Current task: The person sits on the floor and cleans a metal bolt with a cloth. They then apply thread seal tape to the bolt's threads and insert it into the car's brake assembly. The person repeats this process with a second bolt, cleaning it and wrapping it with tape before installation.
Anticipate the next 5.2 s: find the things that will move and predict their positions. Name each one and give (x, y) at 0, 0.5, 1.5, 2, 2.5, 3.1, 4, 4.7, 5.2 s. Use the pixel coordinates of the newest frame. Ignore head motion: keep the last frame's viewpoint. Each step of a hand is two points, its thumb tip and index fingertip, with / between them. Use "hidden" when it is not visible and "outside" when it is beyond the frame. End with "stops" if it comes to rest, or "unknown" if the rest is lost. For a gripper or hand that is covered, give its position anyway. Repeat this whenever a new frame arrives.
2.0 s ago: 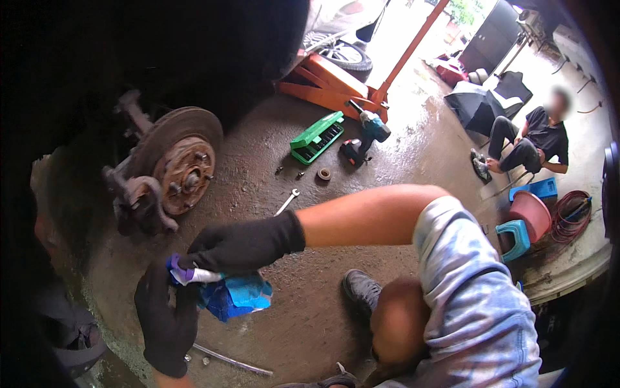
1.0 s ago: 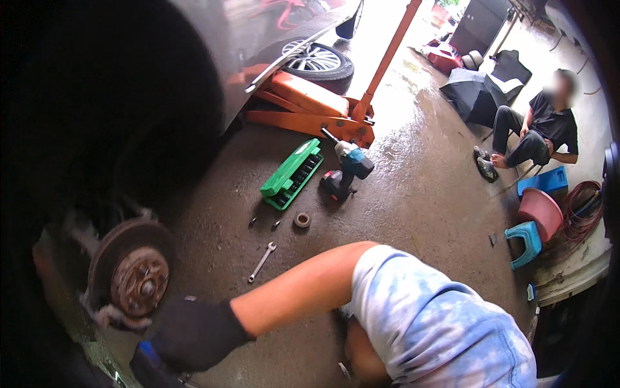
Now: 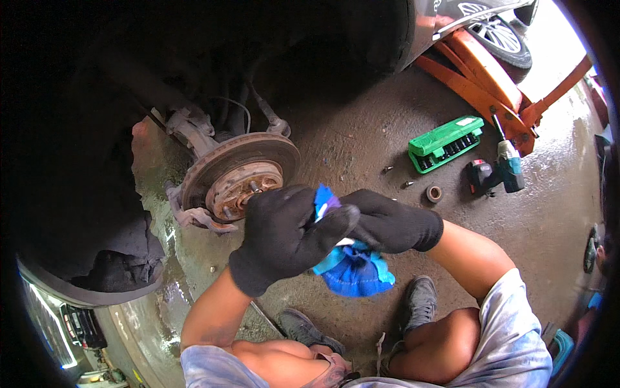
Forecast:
blue and purple cloth: (353, 269) (353, 219) (334, 219) (328, 206) (406, 166) (326, 210) (348, 187) (334, 228) (391, 214)
long metal bolt: hidden hidden hidden hidden (295, 210) (310, 209) (307, 196) (305, 216) (304, 229)
left hand: (351, 221)/(326, 215) (339, 207)/(337, 220) (316, 206)/(321, 230) (316, 199)/(308, 209) (267, 200)/(268, 194) (297, 190)/(310, 215) (273, 184)/(282, 190) (321, 222)/(310, 224) (296, 230)/(286, 234)
right hand: (340, 233)/(317, 230) (343, 236)/(353, 219) (333, 234)/(326, 208) (328, 227)/(320, 200) (414, 153)/(404, 141) (327, 216)/(320, 198) (405, 129)/(332, 143) (335, 238)/(332, 222) (387, 229)/(388, 222)

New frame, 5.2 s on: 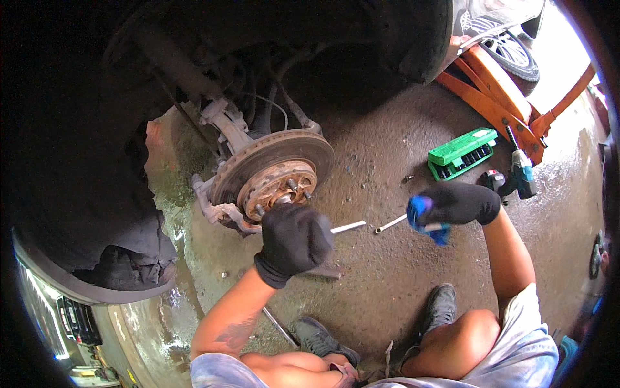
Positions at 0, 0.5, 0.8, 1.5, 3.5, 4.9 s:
blue and purple cloth: (422, 215) (351, 230) (368, 217) (378, 220) (400, 203) (435, 171)
long metal bolt: (343, 228) (346, 225) (348, 223) (358, 221) (369, 214) (359, 207)
left hand: (335, 229)/(323, 233) (349, 209)/(351, 223) (329, 209)/(331, 232) (346, 205)/(346, 235) (358, 196)/(354, 223) (340, 197)/(341, 217)
right hand: (420, 230)/(418, 224) (369, 232)/(359, 208) (382, 220)/(377, 210) (384, 227)/(375, 211) (393, 210)/(391, 197) (431, 180)/(430, 177)

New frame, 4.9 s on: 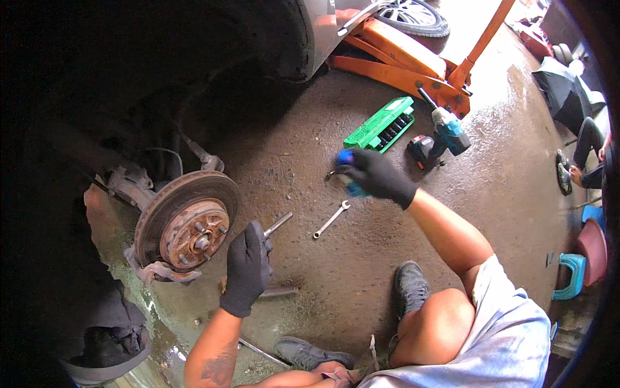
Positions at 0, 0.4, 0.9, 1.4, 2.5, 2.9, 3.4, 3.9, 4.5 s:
blue and purple cloth: (347, 163) (404, 174) (417, 183) stops
long metal bolt: (275, 226) (290, 211) (284, 200) (267, 195) (266, 194) (266, 193) (287, 205) (300, 205) (308, 231)
roll of black tape: (383, 183) (383, 183) (375, 175) (275, 245) (276, 242) (295, 221) (290, 227) (297, 220) (292, 223)
left hand: (251, 223)/(263, 241) (273, 213)/(286, 232) (268, 210)/(289, 222) (251, 204)/(278, 213) (250, 203)/(278, 215) (246, 202)/(275, 216) (265, 210)/(292, 232) (279, 213)/(303, 236) (289, 221)/(312, 248)
right hand: (349, 172)/(348, 169) (403, 169)/(407, 160) (373, 190)/(377, 183) (304, 267)/(296, 253) (295, 265)/(298, 232) (310, 241)/(297, 209) (316, 247)/(306, 225) (313, 230)/(311, 221) (313, 218)/(307, 219)

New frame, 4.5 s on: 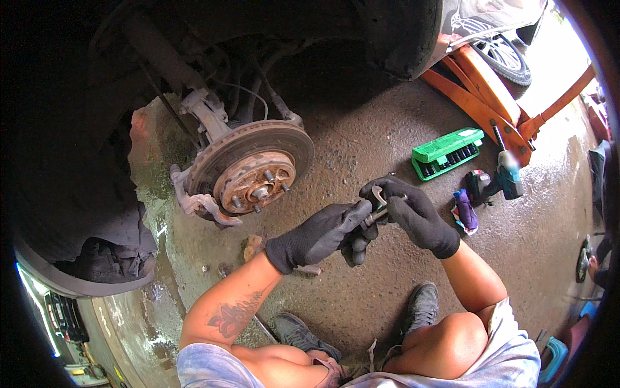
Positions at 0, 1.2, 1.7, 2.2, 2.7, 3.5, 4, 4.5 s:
long metal bolt: (377, 214) (376, 201) (379, 189) (380, 199) (372, 182) (363, 182) (365, 173) (365, 176)
roll of black tape: (382, 199) (390, 210) (390, 199) (385, 196) (386, 203) (380, 199) (383, 195) (382, 193)
left hand: (365, 199)/(371, 232) (367, 216)/(365, 198) (368, 207)/(370, 198) (373, 213)/(374, 208) (361, 204)/(364, 197) (356, 205)/(359, 197) (362, 193)/(368, 196) (352, 195)/(358, 187)
right hand: (388, 204)/(378, 203) (390, 184)/(381, 210) (397, 175)/(382, 195) (387, 178)/(385, 195) (383, 194)/(379, 209) (376, 226)/(374, 203) (375, 217)/(374, 198) (373, 220)/(377, 195)

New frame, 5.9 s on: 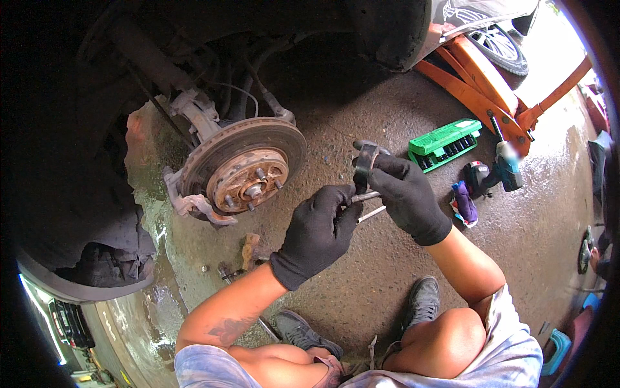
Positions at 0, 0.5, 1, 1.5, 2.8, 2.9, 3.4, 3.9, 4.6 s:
long metal bolt: (362, 197) (369, 194) (376, 191) (379, 194) (371, 190) (375, 191) (375, 193) (383, 222) (385, 233)
roll of black tape: (365, 165) (374, 181) (380, 220) (389, 216) (406, 210) (411, 210) (417, 198) hidden hidden
left hand: (353, 209)/(349, 192) (360, 204)/(352, 195) (354, 196)/(351, 195) (353, 202)/(356, 209) (356, 209)/(361, 215) (357, 211)/(361, 214) (349, 204)/(360, 194) (361, 216)/(375, 227) (369, 225)/(383, 213)
right hand: (367, 178)/(360, 172) (375, 204)/(378, 195) (372, 258)/(399, 237) (388, 219)/(400, 225) (380, 214)/(389, 209) (383, 216)/(391, 208) (388, 211)/(395, 176) (389, 226)/(398, 210) (386, 239)/(384, 210)

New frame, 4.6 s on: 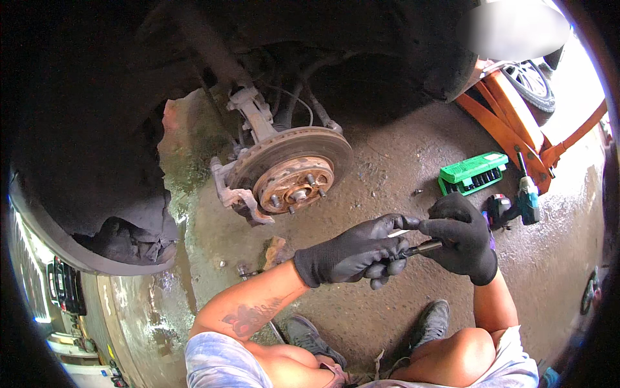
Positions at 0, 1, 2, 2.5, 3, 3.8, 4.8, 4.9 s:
long metal bolt: (419, 248) (414, 218) (410, 208) (414, 210) (417, 241) (415, 253) (399, 208) (400, 208)
roll of black tape: hidden (438, 226) (441, 240) (454, 228) (450, 226) (442, 221) hidden hidden
left hand: (410, 238)/(418, 230) (386, 234)/(397, 209) (403, 220)/(391, 225) (400, 221)/(397, 236) (397, 243)/(385, 267) (397, 256)/(388, 277) (390, 218)/(376, 218) (391, 218)/(376, 218)
right hand: (419, 254)/(423, 227) (417, 234)/(416, 220) (430, 212)/(422, 223) (429, 229)/(431, 230) (422, 246)/(425, 236) (422, 260)/(418, 241) (422, 217)/(420, 232) (422, 217)/(421, 232)

